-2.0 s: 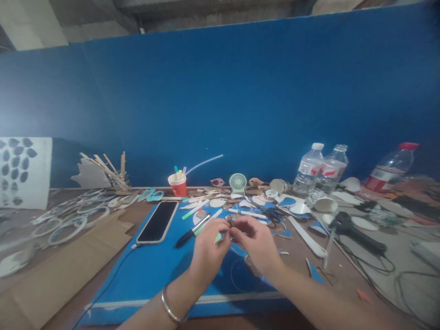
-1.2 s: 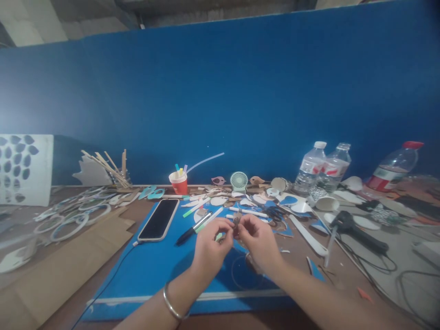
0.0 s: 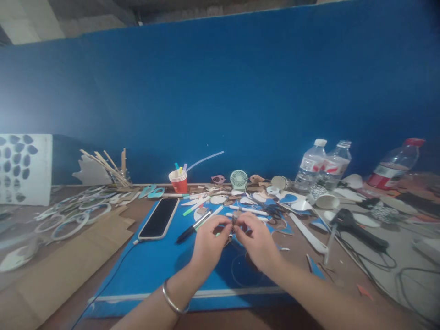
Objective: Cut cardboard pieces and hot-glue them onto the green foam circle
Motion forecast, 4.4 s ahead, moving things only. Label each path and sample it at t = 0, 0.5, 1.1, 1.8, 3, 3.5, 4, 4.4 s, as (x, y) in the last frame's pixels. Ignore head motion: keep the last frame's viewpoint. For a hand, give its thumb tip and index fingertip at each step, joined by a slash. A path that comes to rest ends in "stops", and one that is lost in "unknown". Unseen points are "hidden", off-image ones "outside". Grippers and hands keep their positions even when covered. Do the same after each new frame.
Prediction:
black-handled scissors: (272, 211) (272, 211) (272, 211) (272, 211) (268, 209) (268, 209) (273, 203) (250, 209)
small brown cardboard piece: (233, 222) (233, 225) (232, 225) (231, 226) (226, 224) (229, 214) (228, 185) (221, 181)
left hand: (230, 224)/(234, 226) (232, 228)/(235, 229) (228, 224)/(230, 225) (227, 224)/(228, 227) (227, 224)/(224, 219) (225, 214)/(230, 206) (220, 186)/(227, 174) (216, 187)/(221, 183)
right hand: (237, 225)/(236, 232) (238, 228)/(237, 234) (238, 225)/(238, 231) (237, 222)/(238, 232) (272, 210)/(272, 204) (283, 210)/(279, 208) (285, 206)/(280, 203) (239, 218)/(243, 213)

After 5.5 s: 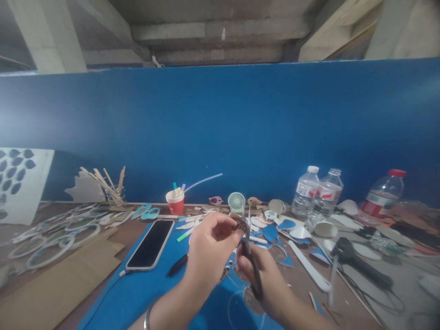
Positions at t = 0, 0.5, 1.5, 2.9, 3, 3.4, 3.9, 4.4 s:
black-handled scissors: (247, 247) (247, 246) (244, 248) (247, 245) (247, 245) (247, 245) (247, 246) (255, 235)
small brown cardboard piece: (240, 224) (241, 223) (232, 219) (233, 222) (234, 222) (233, 222) (232, 222) (230, 226)
left hand: (238, 231)/(235, 227) (238, 230)/(233, 226) (231, 226)/(230, 214) (233, 228)/(232, 216) (233, 227)/(232, 215) (230, 226)/(230, 213) (228, 222)/(227, 213) (226, 222)/(230, 222)
right hand: (235, 257)/(240, 265) (236, 253)/(243, 266) (234, 256)/(248, 271) (237, 253)/(254, 268) (236, 254)/(256, 267) (238, 257)/(258, 268) (237, 256)/(259, 267) (241, 241)/(248, 259)

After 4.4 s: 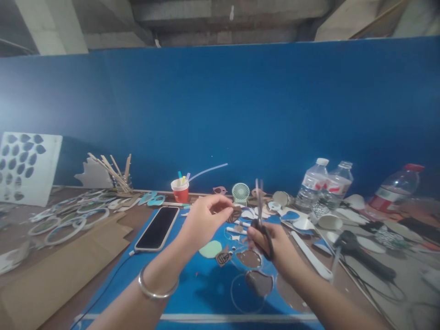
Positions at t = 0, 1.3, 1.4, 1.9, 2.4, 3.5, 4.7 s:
black-handled scissors: (260, 223) (252, 237) (252, 237) (254, 236) (253, 235) (248, 236) (248, 236)
small brown cardboard piece: (235, 213) (249, 218) (249, 218) (249, 219) (245, 212) (238, 213) (238, 217)
left hand: (231, 209)/(235, 209) (248, 217)/(249, 221) (248, 218)/(249, 221) (248, 217)/(247, 223) (244, 212)/(245, 215) (236, 211)/(234, 219) (240, 217)/(236, 227)
right hand: (246, 228)/(252, 245) (244, 247)/(239, 252) (244, 248)/(239, 252) (246, 247)/(242, 254) (247, 244)/(251, 257) (242, 245)/(253, 262) (245, 245)/(251, 261)

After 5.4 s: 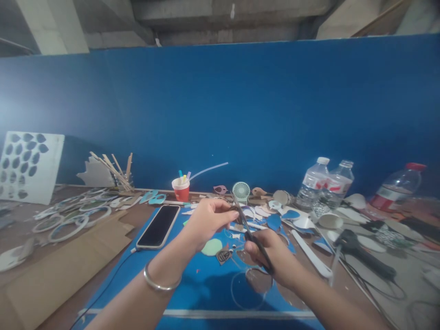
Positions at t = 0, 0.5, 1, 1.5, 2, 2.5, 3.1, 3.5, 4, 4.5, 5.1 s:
black-handled scissors: (248, 234) (248, 234) (248, 233) (248, 233) (249, 234) (249, 235) (248, 235) (248, 236) (262, 218) (256, 236) (255, 232)
small brown cardboard piece: (237, 214) (236, 213) (235, 212) (231, 212) (234, 218) (232, 216) (231, 213) (231, 212) (235, 224) hidden hidden
left hand: (238, 213)/(235, 219) (237, 212)/(234, 217) (235, 210)/(232, 216) (232, 207)/(228, 213) (235, 214)/(233, 219) (234, 212)/(233, 216) (231, 210)/(231, 213) (230, 208)/(230, 213) (236, 221)/(234, 225) (226, 248)/(218, 244) (228, 250)/(227, 249)
right hand: (240, 243)/(260, 258) (239, 243)/(260, 257) (241, 242)/(260, 257) (240, 242)/(261, 257) (244, 244)/(260, 260) (242, 244)/(261, 257) (240, 245)/(263, 257) (239, 245)/(262, 257) (244, 232)/(247, 238) (249, 239)/(253, 247) (244, 232)/(248, 239)

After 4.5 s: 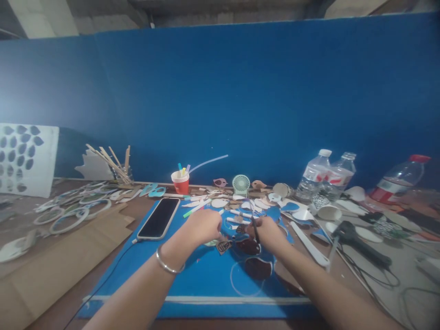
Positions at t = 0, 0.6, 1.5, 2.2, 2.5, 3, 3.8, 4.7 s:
black-handled scissors: (255, 227) (254, 224) (258, 212) (252, 217) (245, 227) stops
brown cardboard piece with black pattern: (223, 246) (226, 244) (237, 216) (238, 207) (238, 204) (243, 206) (242, 205) (236, 201)
left hand: (225, 239)/(218, 235) (228, 241)/(227, 240) (245, 219)/(242, 221) (236, 206)/(232, 207) (236, 202)/(233, 203) (241, 206)/(238, 206) (242, 205)/(238, 204) (235, 198)/(233, 202)
right hand: (249, 230)/(252, 238) (243, 223)/(247, 230) (248, 220)/(252, 225) (243, 220)/(243, 230) (237, 234)/(234, 244) (241, 228)/(238, 242) (242, 228)/(243, 245) (238, 231)/(249, 246)

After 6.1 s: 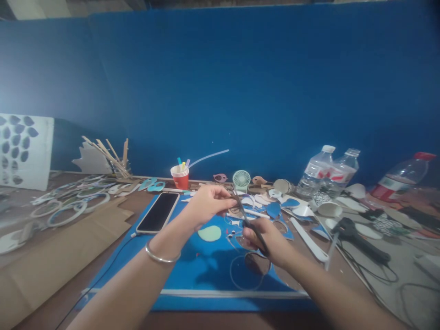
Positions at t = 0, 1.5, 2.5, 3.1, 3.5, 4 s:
left hand: (237, 201)/(234, 204) (241, 208)/(238, 214) (238, 204)/(233, 209) (233, 199)/(230, 202) stops

